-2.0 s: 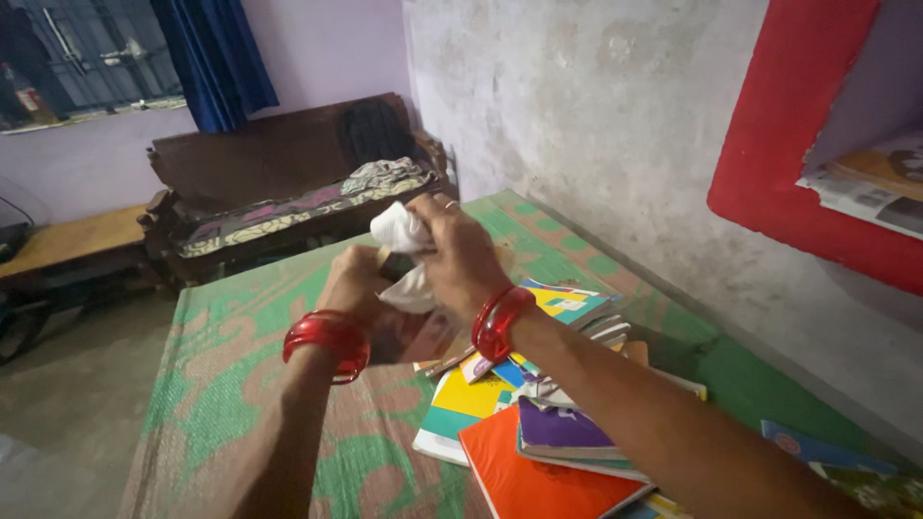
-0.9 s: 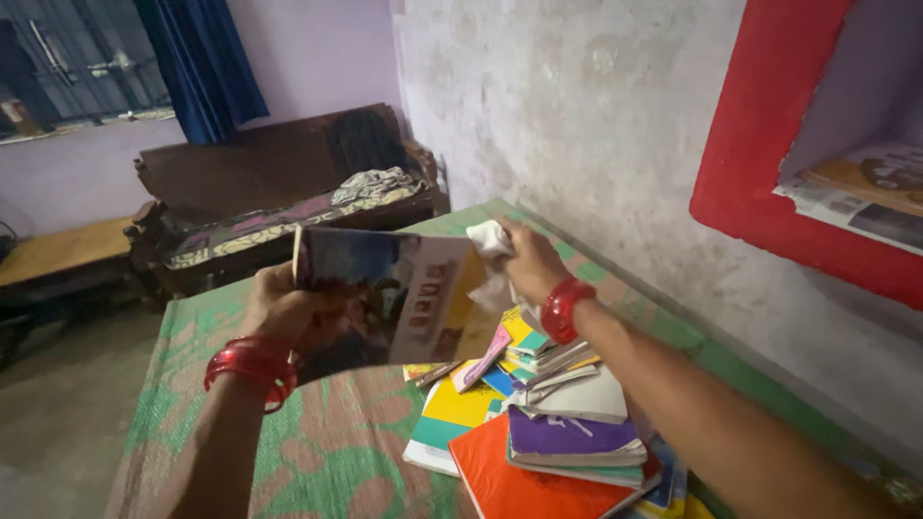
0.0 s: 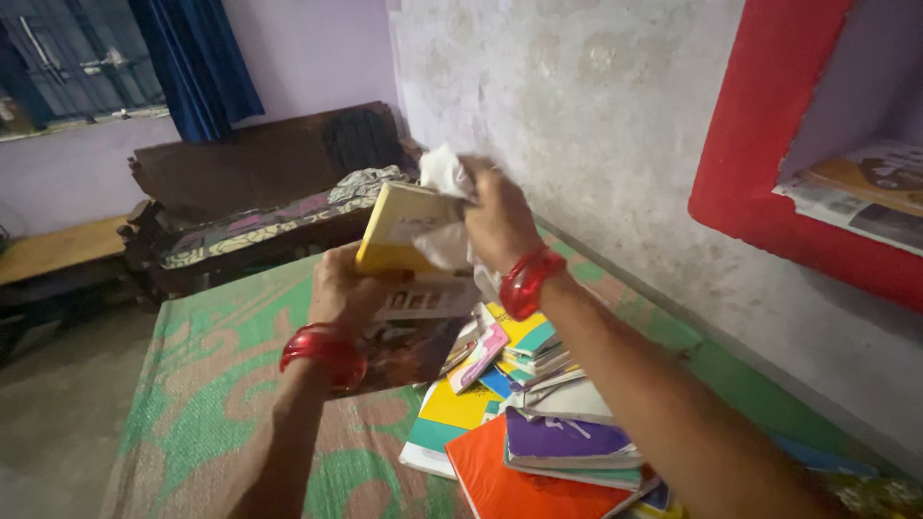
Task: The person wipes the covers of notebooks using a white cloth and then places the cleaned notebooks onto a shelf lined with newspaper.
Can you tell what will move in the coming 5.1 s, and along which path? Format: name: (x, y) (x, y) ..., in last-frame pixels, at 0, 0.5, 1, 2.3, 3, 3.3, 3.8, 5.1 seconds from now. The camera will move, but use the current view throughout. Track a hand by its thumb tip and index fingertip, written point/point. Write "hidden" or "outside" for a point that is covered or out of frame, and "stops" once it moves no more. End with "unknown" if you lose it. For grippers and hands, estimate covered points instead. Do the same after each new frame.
white cloth: (447, 195) (441, 204) (454, 209) (404, 243) (472, 210) (491, 245) (401, 228) (446, 238)
blue and yellow book with sea turtle cover: (411, 288) (420, 290) (417, 291) (396, 299) (397, 276) (399, 278) (415, 307) (404, 314)
left hand: (403, 275)/(398, 254) (406, 272)/(408, 245) (405, 267)/(407, 236) (379, 259)/(383, 225) (380, 261)/(374, 232) (369, 260)/(365, 235) (406, 274)/(390, 255) (370, 296)/(375, 280)
right hand: (459, 200)/(444, 153) (471, 223)/(446, 188) (452, 190)/(455, 189) (422, 216)/(407, 184) (479, 203)/(477, 174) (470, 207)/(464, 197) (421, 226)/(414, 212) (469, 223)/(456, 221)

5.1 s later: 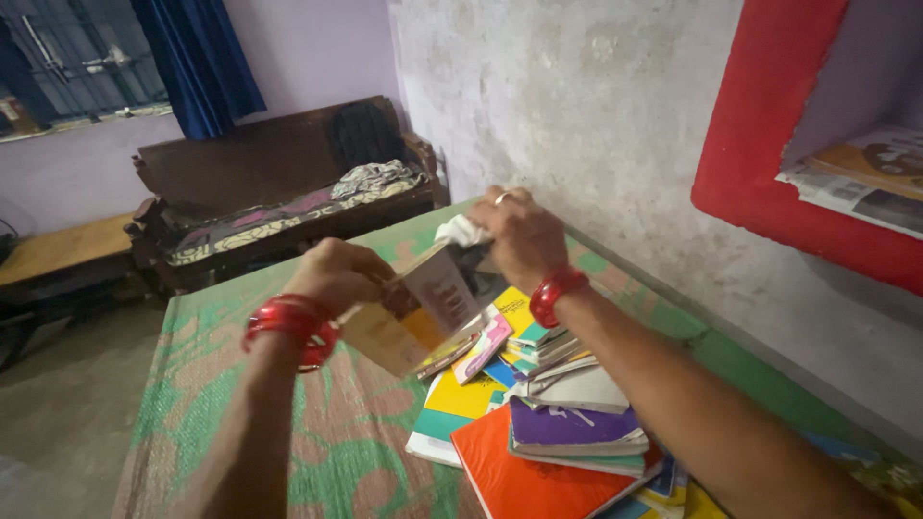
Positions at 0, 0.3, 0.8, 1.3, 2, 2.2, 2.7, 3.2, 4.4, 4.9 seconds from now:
white cloth: (460, 232) (416, 250) (469, 190) (468, 189) (506, 259) (499, 253) (498, 155) (538, 191) (454, 217) (471, 218)
blue and yellow book with sea turtle cover: (418, 307) (403, 320) (445, 291) (435, 273) (432, 267) (427, 263) (409, 251) (442, 269) (422, 256) (438, 264)
left hand: (385, 289)/(389, 274) (419, 281)/(399, 270) (442, 274)/(434, 262) (405, 230)/(410, 235) (381, 222)/(380, 229) (311, 214)/(354, 245) (368, 239)/(394, 270) (378, 238)/(402, 237) (397, 227)/(397, 208) (416, 229)/(415, 202)
right hand: (482, 217)/(470, 215) (442, 236)/(424, 233) (470, 198)/(482, 164) (463, 189)/(463, 173) (514, 206)/(492, 227) (525, 191)/(500, 209) (566, 113)/(522, 137) (580, 144)/(556, 143) (473, 249)/(468, 200) (481, 214)/(461, 182)

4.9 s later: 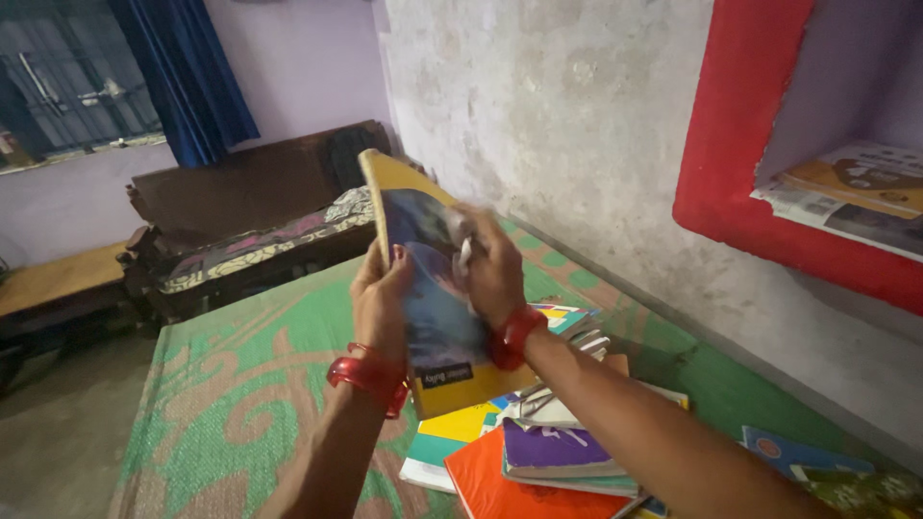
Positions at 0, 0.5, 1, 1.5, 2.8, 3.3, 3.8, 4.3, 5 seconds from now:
white cloth: (461, 242) (433, 205) (415, 227) (424, 258) (496, 289) (505, 264) (499, 296) (572, 326) (832, 437)
blue and yellow book with sea turtle cover: (430, 288) (450, 312) (439, 310) (418, 286) (443, 278) (453, 303) (438, 318) (511, 328) (771, 440)
left hand: (407, 254)/(407, 228) (425, 258)/(425, 232) (427, 254)/(422, 231) (405, 242)/(404, 230) (421, 258)/(421, 229) (427, 267)/(425, 254) (402, 275)/(396, 259) (480, 289)/(473, 287) (712, 416)/(689, 410)
right hand: (471, 238)/(452, 208) (439, 209)/(426, 197) (425, 246)/(418, 203) (437, 267)/(433, 244) (490, 249)/(482, 247) (519, 196)/(511, 218) (496, 228)/(492, 243) (554, 280)/(551, 280) (802, 391)/(811, 389)

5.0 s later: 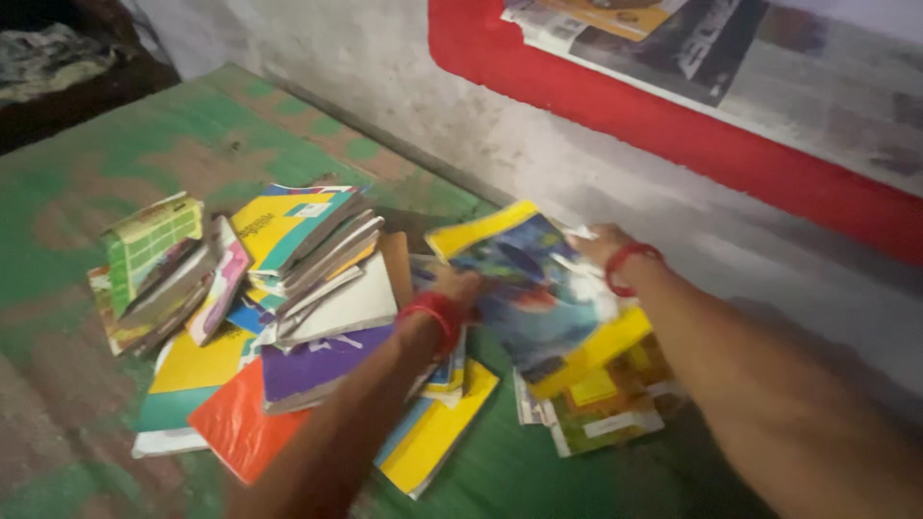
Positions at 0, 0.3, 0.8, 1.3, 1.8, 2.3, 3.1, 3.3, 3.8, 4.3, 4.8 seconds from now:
white cloth: (588, 274) (509, 258) (329, 253) (311, 260) (292, 273) (241, 257) (158, 369) (121, 425) (131, 496) (64, 494) outside
blue and yellow book with sea turtle cover: (541, 296) (545, 320) stops
yellow and teal 'Believe in yourself' notebook: (288, 228) (288, 228) (288, 228) (288, 228) (288, 228) (227, 236) outside outside outside outside outside
left hand: (492, 284)/(473, 281) (440, 285)/(435, 286) (247, 290)/(241, 272) (271, 288)/(272, 271) (282, 280)/(277, 273) (185, 243)/(214, 241) outside outside outside/(20, 518) outside outside
right hand: (567, 238)/(575, 232) (498, 235)/(512, 227) (317, 220)/(339, 222) (301, 229)/(304, 229) (288, 239)/(292, 239) (238, 213)/(256, 217) (76, 341)/(93, 340) (37, 414)/(66, 408) (52, 510)/(95, 490) (6, 483)/(9, 454) outside

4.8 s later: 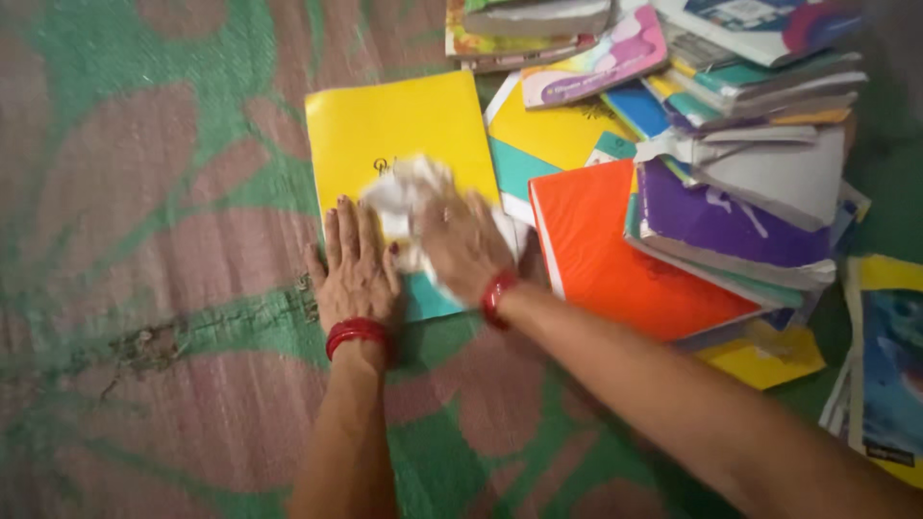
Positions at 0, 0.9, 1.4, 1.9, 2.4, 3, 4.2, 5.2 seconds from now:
white cloth: (411, 199) (438, 100) (404, 206) (410, 228) (414, 136) (446, 232) (439, 173) (423, 167)
yellow and teal 'Believe in yourself' notebook: (408, 187) (425, 199) (417, 187) (420, 180) (422, 186) (422, 189) (425, 194) (430, 179)
left hand: (387, 249)/(363, 200) (393, 245)/(348, 208) (393, 238)/(345, 202) (398, 237)/(341, 201) (398, 233)/(340, 198) (394, 240)/(346, 204) (395, 242)/(347, 208) (401, 230)/(351, 195)
right hand: (424, 241)/(414, 205) (427, 141)/(417, 101) (413, 253)/(392, 207) (398, 284)/(371, 228) (404, 176)/(397, 144) (453, 203)/(452, 173) (428, 181)/(424, 124) (418, 172)/(400, 125)

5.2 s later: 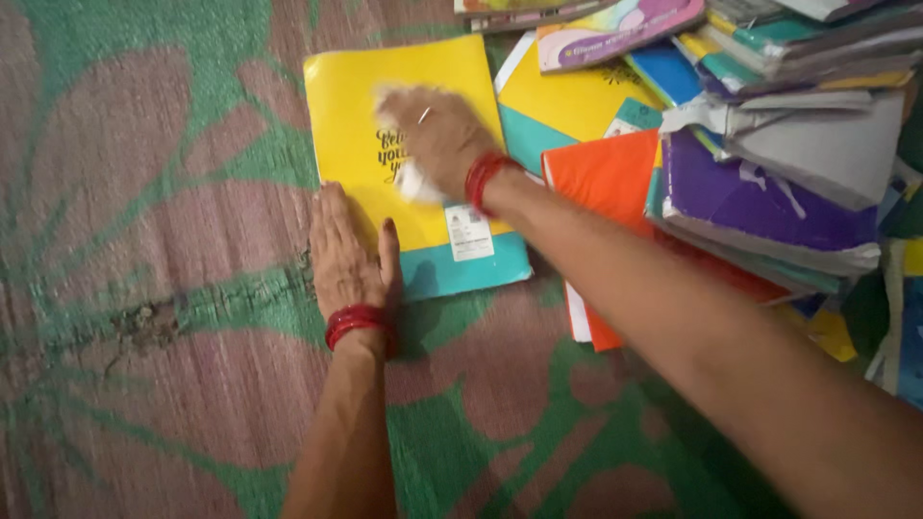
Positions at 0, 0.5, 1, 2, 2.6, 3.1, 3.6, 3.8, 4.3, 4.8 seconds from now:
white cloth: (410, 151) (337, 174) (348, 184) (417, 115) (412, 106) (370, 168) (370, 214) (378, 154) (394, 252) (425, 184)
yellow and teal 'Believe in yourself' notebook: (414, 166) (407, 168) (400, 165) (400, 174) (398, 171) (397, 171) (397, 167) (399, 169) (398, 162) (381, 166)
left hand: (385, 222)/(330, 185) (376, 230)/(323, 189) (349, 230)/(312, 188) (366, 228)/(302, 189) (363, 223)/(302, 186) (361, 228)/(304, 192) (368, 224)/(304, 188) (368, 224)/(308, 188) (363, 219)/(305, 183) (321, 207)/(296, 168)
right hand: (405, 157)/(383, 106) (366, 208)/(328, 161) (361, 218)/(349, 191) (418, 108)/(412, 66) (407, 132)/(396, 65) (366, 174)/(335, 126) (363, 266)/(332, 211) (365, 134)/(340, 103) (377, 231)/(334, 190) (427, 192)/(426, 152)

